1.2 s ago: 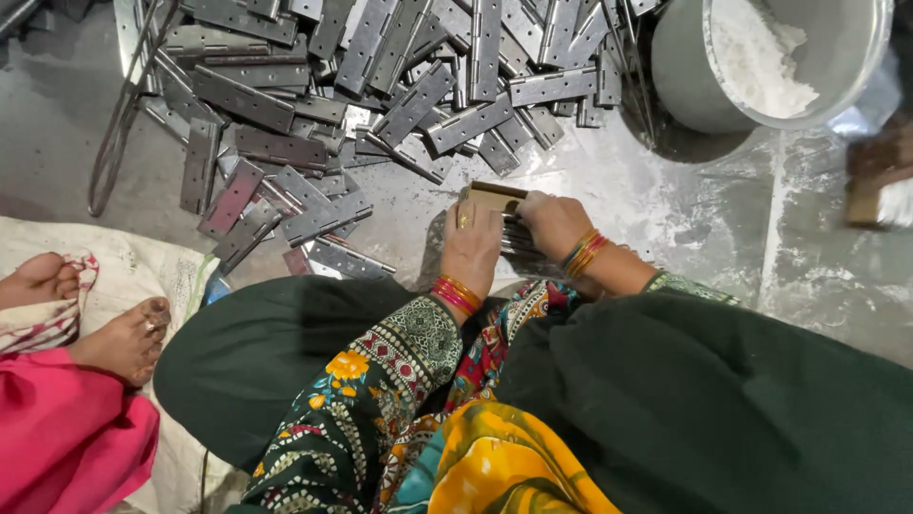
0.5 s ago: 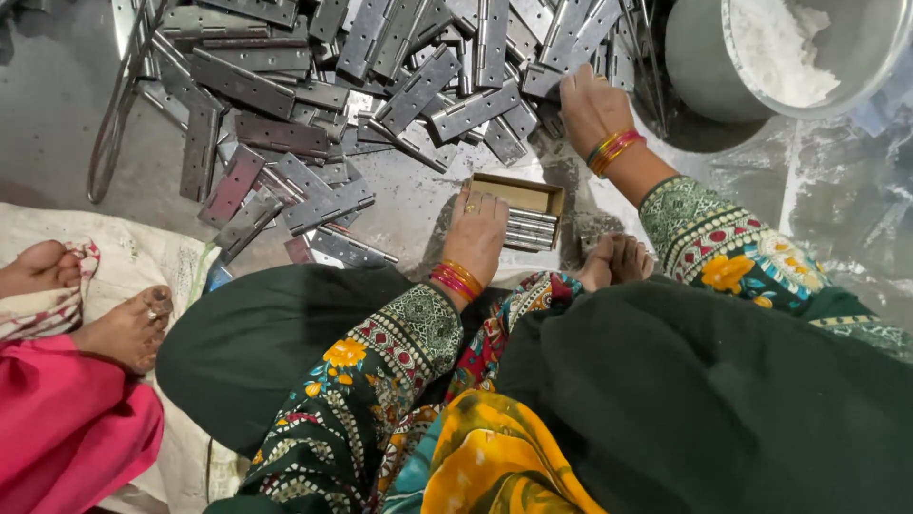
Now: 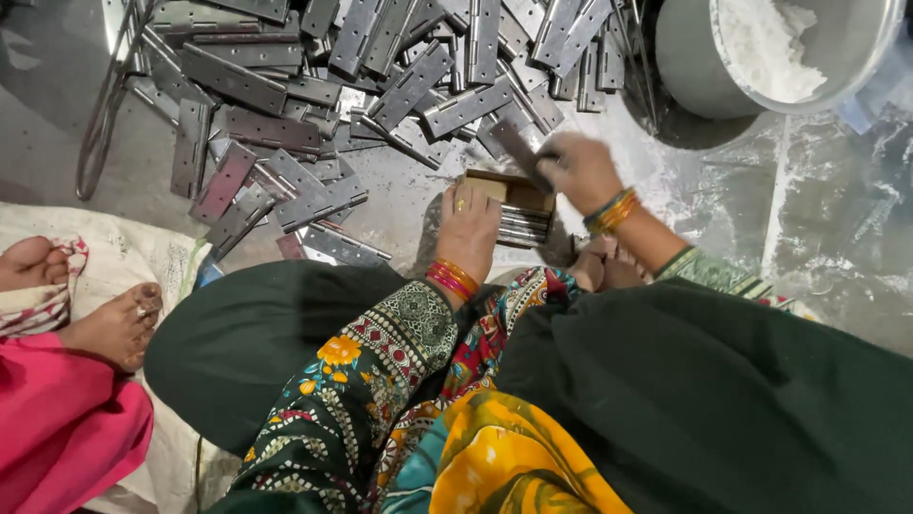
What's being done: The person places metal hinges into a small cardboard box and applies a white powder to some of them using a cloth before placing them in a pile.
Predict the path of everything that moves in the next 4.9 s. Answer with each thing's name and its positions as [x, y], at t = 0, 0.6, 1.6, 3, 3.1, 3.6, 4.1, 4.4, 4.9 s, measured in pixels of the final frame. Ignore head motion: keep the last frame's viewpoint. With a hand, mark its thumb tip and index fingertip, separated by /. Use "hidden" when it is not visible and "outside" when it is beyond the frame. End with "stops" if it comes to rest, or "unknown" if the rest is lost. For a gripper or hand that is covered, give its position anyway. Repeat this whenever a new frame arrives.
steel hinge: [468, 109] [466, 108] [504, 180] hidden hidden hidden hidden hidden hidden
steel hinge: [558, 24] [558, 24] [558, 24] [558, 24] [555, 13] [549, 107] [513, 183] hidden hidden
left hand: [487, 221]/[488, 203] [483, 218]/[487, 196] [484, 214]/[482, 196] [482, 215]/[480, 194] [482, 215]/[480, 195] [477, 215]/[475, 196] [474, 220]/[471, 183] [466, 223]/[471, 182] [482, 237]/[463, 172]
right hand: [545, 165]/[546, 158] [491, 131]/[486, 119] [522, 179]/[528, 180] [535, 79]/[555, 80] [530, 33]/[560, 40] [562, 137]/[565, 129] [544, 210]/[560, 197] [542, 199]/[563, 188] [754, 37]/[761, 27]

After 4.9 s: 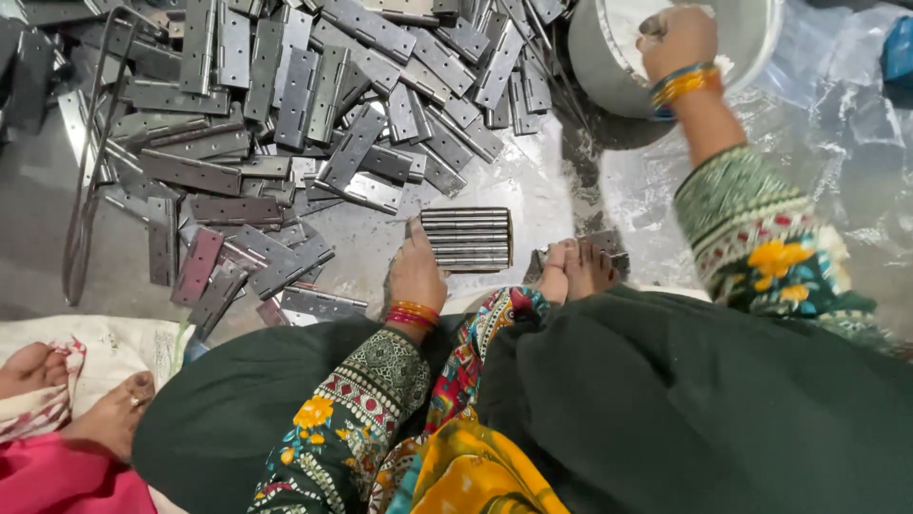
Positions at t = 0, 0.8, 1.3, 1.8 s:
left hand: [441, 271]/[406, 216] [444, 264]/[418, 216] [410, 251]/[413, 225] [413, 251]/[413, 225]
right hand: [639, 37]/[643, 26] [653, 47]/[639, 42] [472, 219]/[454, 210] [496, 246]/[465, 210]

